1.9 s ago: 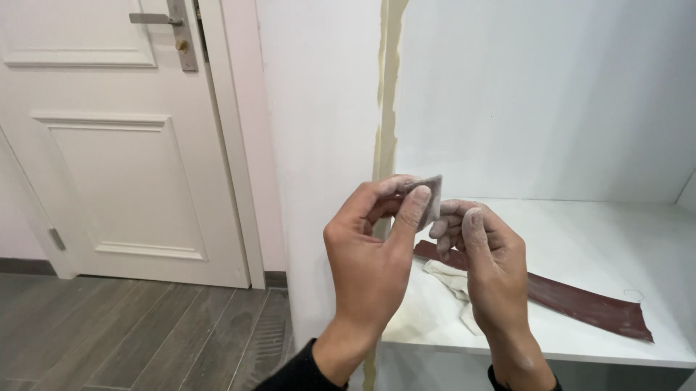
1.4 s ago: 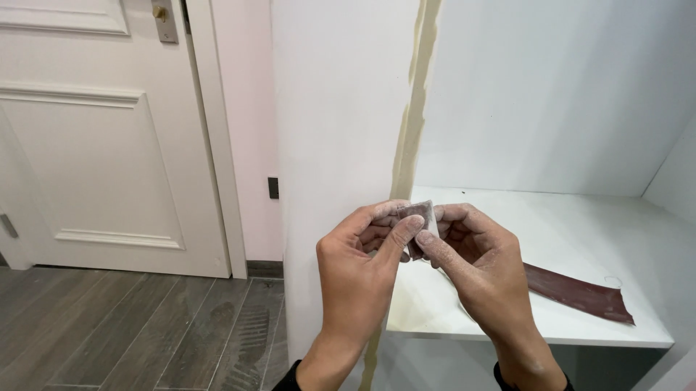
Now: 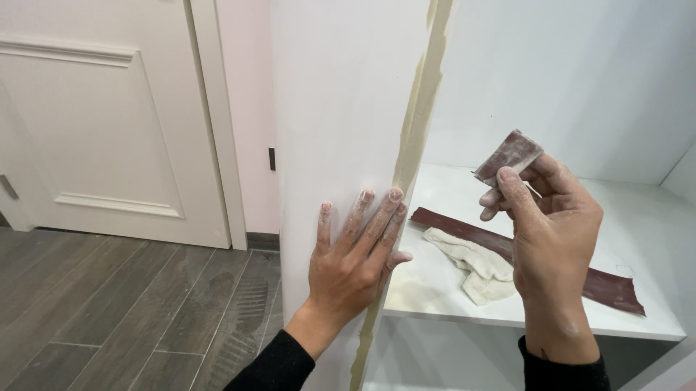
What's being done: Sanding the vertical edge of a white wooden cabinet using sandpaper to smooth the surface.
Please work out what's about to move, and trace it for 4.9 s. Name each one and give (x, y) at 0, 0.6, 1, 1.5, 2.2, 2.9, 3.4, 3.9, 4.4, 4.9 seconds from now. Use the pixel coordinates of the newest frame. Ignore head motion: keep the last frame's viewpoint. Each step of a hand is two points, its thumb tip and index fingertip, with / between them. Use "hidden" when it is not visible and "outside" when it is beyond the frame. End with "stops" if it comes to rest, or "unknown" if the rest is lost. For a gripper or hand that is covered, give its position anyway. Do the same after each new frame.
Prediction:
small folded piece of sandpaper: (507, 159) (474, 170) (432, 176) (420, 158) (405, 188) (434, 114) (418, 165) (424, 155) (453, 80) (422, 183)
left hand: (413, 256)/(406, 204) (416, 250)/(410, 201) (396, 210)/(395, 175) (352, 186)/(357, 157) (339, 183)/(356, 156) (331, 181)/(357, 157) (334, 180)/(358, 158) (339, 181)/(361, 158) stops
right hand: (502, 171)/(504, 156) (482, 179)/(481, 172) (435, 189)/(437, 180) (435, 177)/(413, 168) (419, 221)/(399, 197) (442, 124)/(419, 122) (428, 185)/(409, 178) (443, 184)/(420, 167) (448, 99)/(456, 87) (438, 205)/(416, 203)

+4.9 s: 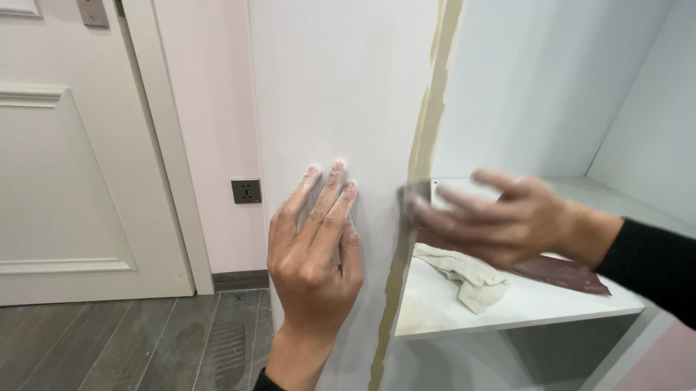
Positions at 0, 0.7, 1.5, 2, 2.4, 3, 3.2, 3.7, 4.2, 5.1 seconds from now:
small folded piece of sandpaper: (413, 204) (415, 191) (441, 113) (398, 277) (398, 255) (401, 258) (386, 298) (395, 268) (413, 230) (405, 237)
right hand: (431, 224)/(410, 225) (428, 206)/(409, 203) (436, 121)/(432, 118) (426, 305)/(401, 287) (411, 271)/(404, 263) (418, 280)/(400, 267) (408, 322)/(384, 309) (416, 293)/(396, 279) (410, 240)/(409, 245) (410, 248)/(402, 244)

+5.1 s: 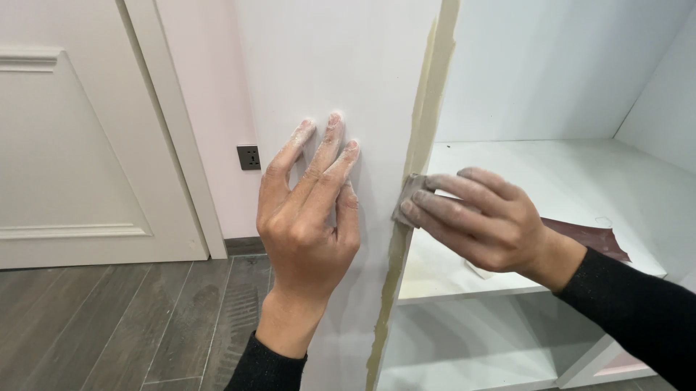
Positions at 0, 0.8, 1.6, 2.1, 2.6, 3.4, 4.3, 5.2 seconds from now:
small folded piece of sandpaper: (411, 200) (395, 239) (385, 259) (400, 220) (408, 198) (387, 262) (402, 256) (405, 246)
right hand: (416, 212)/(408, 207) (424, 265)/(399, 256) (404, 287)/(379, 273) (414, 240)/(403, 225) (408, 215)/(401, 210) (412, 285)/(385, 275) (430, 282)/(398, 269) (431, 268)/(402, 259)

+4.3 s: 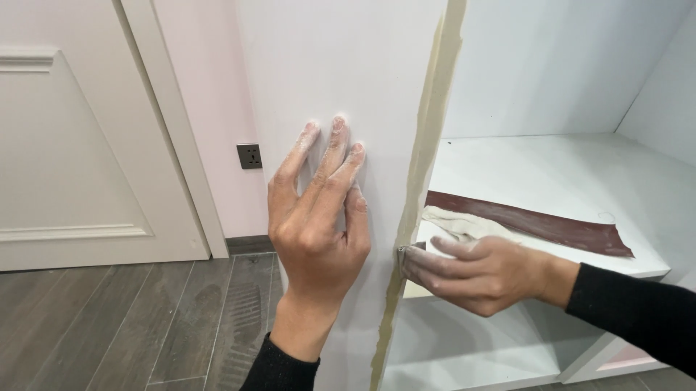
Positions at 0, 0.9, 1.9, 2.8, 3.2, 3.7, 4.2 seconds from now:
small folded piece of sandpaper: (410, 257) (413, 248) (413, 218) (418, 202) (455, 163) (435, 188) (425, 187)
left hand: (345, 177)/(364, 150) (343, 179)/(366, 151) (349, 176)/(370, 152) (343, 171)/(368, 146) (384, 170)/(376, 115) (451, 204)/(438, 169) (467, 208)/(429, 161)
right hand: (439, 283)/(406, 270) (440, 270)/(409, 260) (425, 237)/(418, 227) (428, 222)/(424, 209) (477, 151)/(456, 161) (449, 179)/(432, 189) (435, 179)/(416, 196)

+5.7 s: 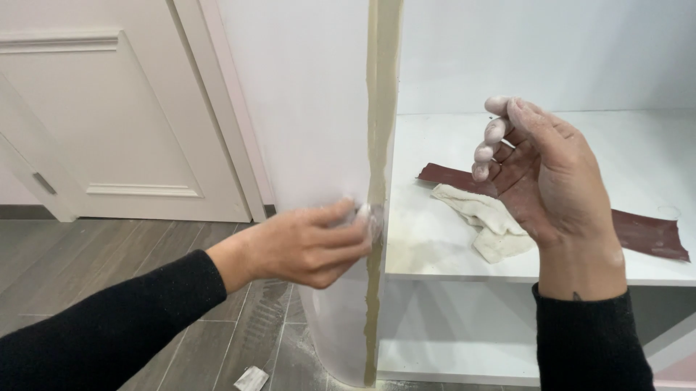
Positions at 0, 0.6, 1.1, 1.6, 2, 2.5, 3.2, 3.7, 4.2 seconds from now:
small folded piece of sandpaper: (372, 223) (380, 229) (374, 224) (378, 189) (380, 210) (376, 206) (368, 213) (377, 208) (375, 171)
left hand: (362, 241)/(364, 235) (371, 248)/(369, 244) (370, 243)/(369, 240) (378, 199)/(389, 194) (379, 225)/(374, 225) (373, 225)/(376, 222) (364, 227)/(362, 231) (375, 223)/(373, 229) (381, 191)/(379, 193)
right hand: (511, 105)/(489, 108) (517, 104)/(493, 109) (526, 102)/(508, 104) (515, 105)/(499, 110) (492, 119)/(475, 123) (489, 118)/(473, 122) (476, 124)/(458, 128) (478, 125)/(458, 123) (472, 133)/(455, 131)

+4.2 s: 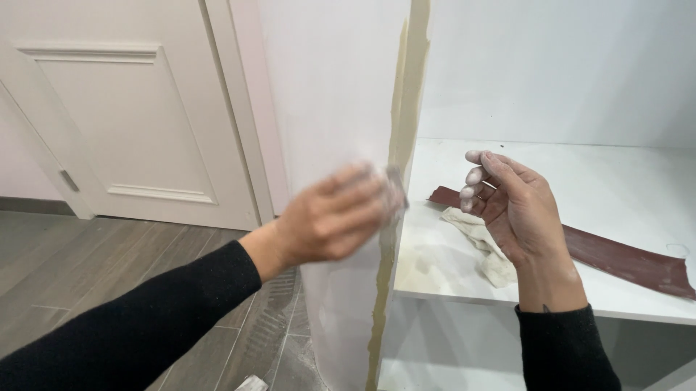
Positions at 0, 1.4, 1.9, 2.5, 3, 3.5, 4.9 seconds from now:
small folded piece of sandpaper: (394, 191) (378, 170) (387, 263) (398, 237) (383, 256) (385, 208) (398, 183)
left hand: (399, 210)/(396, 212) (380, 181)/(382, 180) (387, 277)/(381, 277) (401, 256)/(404, 251) (382, 267)/(377, 274) (393, 225)/(398, 225) (399, 199)/(397, 199)
right hand: (486, 162)/(470, 159) (482, 158)/(464, 156) (474, 161)/(458, 164) (475, 162)/(458, 161) (473, 162)/(456, 162) (476, 163)/(459, 160) (481, 167)/(464, 159)

